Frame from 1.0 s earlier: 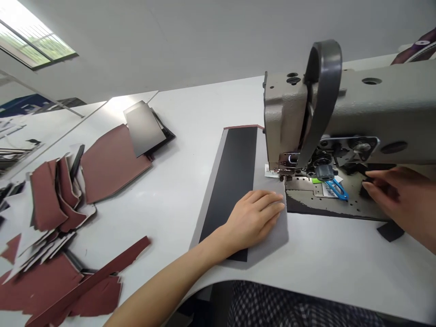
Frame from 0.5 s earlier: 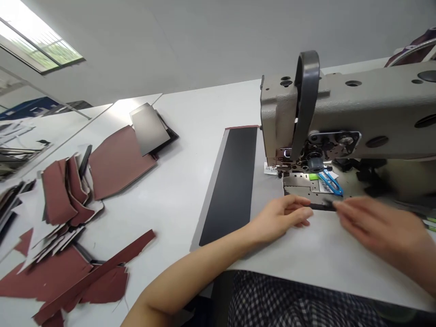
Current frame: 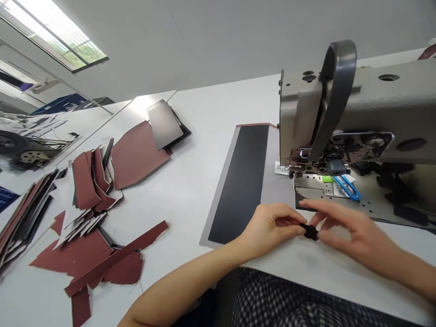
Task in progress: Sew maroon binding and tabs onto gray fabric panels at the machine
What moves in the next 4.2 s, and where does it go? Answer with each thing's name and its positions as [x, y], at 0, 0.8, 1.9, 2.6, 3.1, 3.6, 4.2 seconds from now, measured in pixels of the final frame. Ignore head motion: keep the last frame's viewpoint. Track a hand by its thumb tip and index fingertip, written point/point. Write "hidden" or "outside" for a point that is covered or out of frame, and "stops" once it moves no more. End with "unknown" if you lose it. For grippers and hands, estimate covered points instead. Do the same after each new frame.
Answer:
gray fabric panel with black stripe and maroon edging: [249, 186] [252, 185] [254, 177] [253, 166] [251, 161] [252, 163] [253, 157]
small black tab: [311, 233] [293, 183] [292, 177] hidden hidden hidden hidden
left hand: [305, 230]/[307, 225] [284, 197]/[289, 187] [284, 188]/[289, 183] [285, 185]/[288, 177] [280, 214]/[276, 204] [277, 195]/[278, 198] [278, 194]/[287, 193]
right hand: [322, 222]/[307, 204] [297, 180]/[304, 192] [305, 185]/[294, 181] [337, 183]/[337, 195] [301, 203]/[292, 200] [288, 192]/[294, 199] [305, 194]/[290, 191]

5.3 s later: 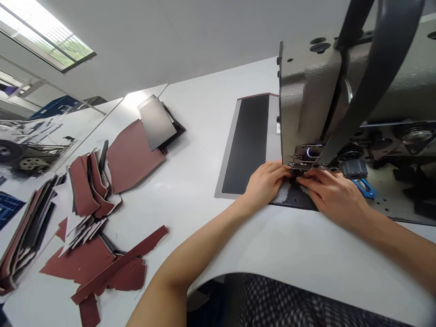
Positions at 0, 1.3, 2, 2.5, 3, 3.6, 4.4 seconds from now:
gray fabric panel with black stripe and maroon edging: [255, 148] [254, 195] [249, 195] [248, 195] [250, 195] [249, 192] [245, 190]
left hand: [280, 174]/[291, 178] [210, 172]/[204, 155] [212, 175]/[205, 156] [294, 249]/[284, 208] [291, 244]/[282, 204] [298, 240]/[294, 221] [288, 230]/[298, 224]
right hand: [311, 184]/[298, 181] [315, 190]/[297, 180] [311, 228]/[283, 233] [307, 228]/[287, 225] [323, 212]/[306, 215] [322, 215]/[303, 215] [302, 205]/[307, 210]

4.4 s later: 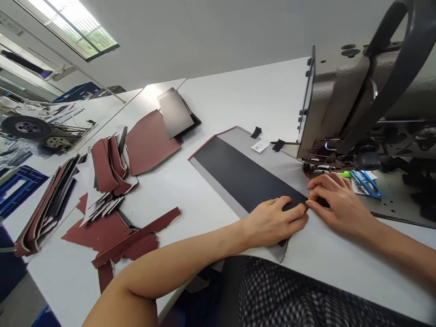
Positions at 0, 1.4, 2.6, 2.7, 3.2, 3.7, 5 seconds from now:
left hand: [294, 221]/[303, 217] [294, 221]/[301, 224] [293, 217]/[303, 216] [293, 217]/[303, 216] [293, 221]/[304, 211] [295, 242]/[294, 226] [290, 242]/[306, 212]
right hand: [309, 199]/[313, 205] [309, 197]/[308, 201] [317, 203]/[312, 202] [318, 203]/[314, 199] [298, 214]/[295, 218] [301, 215]/[300, 216] [316, 199]/[318, 201]

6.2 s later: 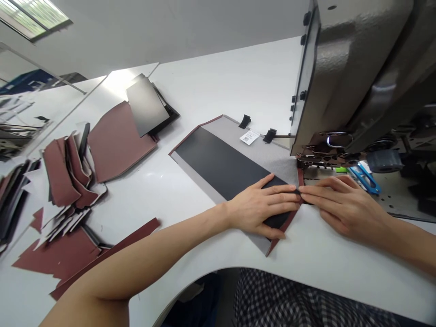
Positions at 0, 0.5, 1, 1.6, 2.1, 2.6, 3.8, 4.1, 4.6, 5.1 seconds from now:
gray fabric panel with black stripe and maroon edging: [245, 170] [242, 150] [242, 147] [232, 177] [233, 174] [244, 177] [232, 159] [232, 159] [231, 159] [232, 150]
left hand: [286, 239]/[302, 209] [284, 205]/[298, 181] [284, 202]/[299, 178] [305, 205]/[301, 175] [309, 196]/[301, 174] [191, 175]/[180, 161] [281, 180]/[293, 177] [273, 183]/[300, 179] [269, 184]/[299, 191] [274, 176]/[297, 183]
right hand: [320, 203]/[303, 197] [315, 183]/[300, 174] [315, 184]/[298, 181] [318, 186]/[303, 177] [316, 185]/[300, 174] [311, 186]/[310, 173] [312, 187]/[296, 184] [313, 196]/[298, 189] [321, 191]/[305, 197] [319, 187]/[302, 188]

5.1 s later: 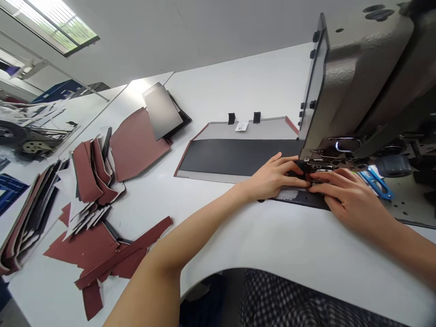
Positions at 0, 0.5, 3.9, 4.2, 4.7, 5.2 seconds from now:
gray fabric panel with black stripe and maroon edging: [241, 153] [243, 140] [236, 270] [227, 249] [234, 241] [244, 229]
long white strip with dark edging: hidden hidden [276, 248] [254, 241] [270, 239] [278, 226]
left hand: [281, 179]/[304, 186] [280, 160]/[301, 169] [180, 195]/[187, 188] [281, 164]/[292, 161] [278, 184]/[291, 178] [282, 186]/[293, 179]
right hand: [327, 191]/[309, 192] [328, 189]/[308, 183] [256, 254]/[257, 255] [236, 255]/[236, 252] [291, 242]/[276, 236] [296, 246]/[279, 241]

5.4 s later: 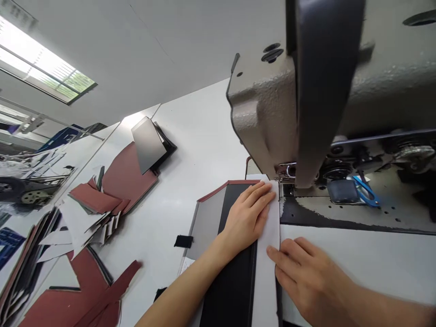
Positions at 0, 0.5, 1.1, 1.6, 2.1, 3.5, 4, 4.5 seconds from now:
gray fabric panel with black stripe and maroon edging: [228, 263] [228, 263] [228, 264] [233, 277] stops
long white strip with dark edging: [266, 253] [266, 253] [265, 253] [274, 260] [275, 261] [277, 267] stops
left hand: [266, 206]/[276, 195] [264, 205]/[275, 195] [265, 205]/[278, 192] [274, 207]/[287, 195] [277, 206]/[288, 194] stops
right hand: [284, 271]/[275, 272] [284, 271]/[276, 270] [282, 282]/[271, 263] [296, 280]/[283, 267] [302, 277]/[286, 269] [300, 277]/[288, 269] stops

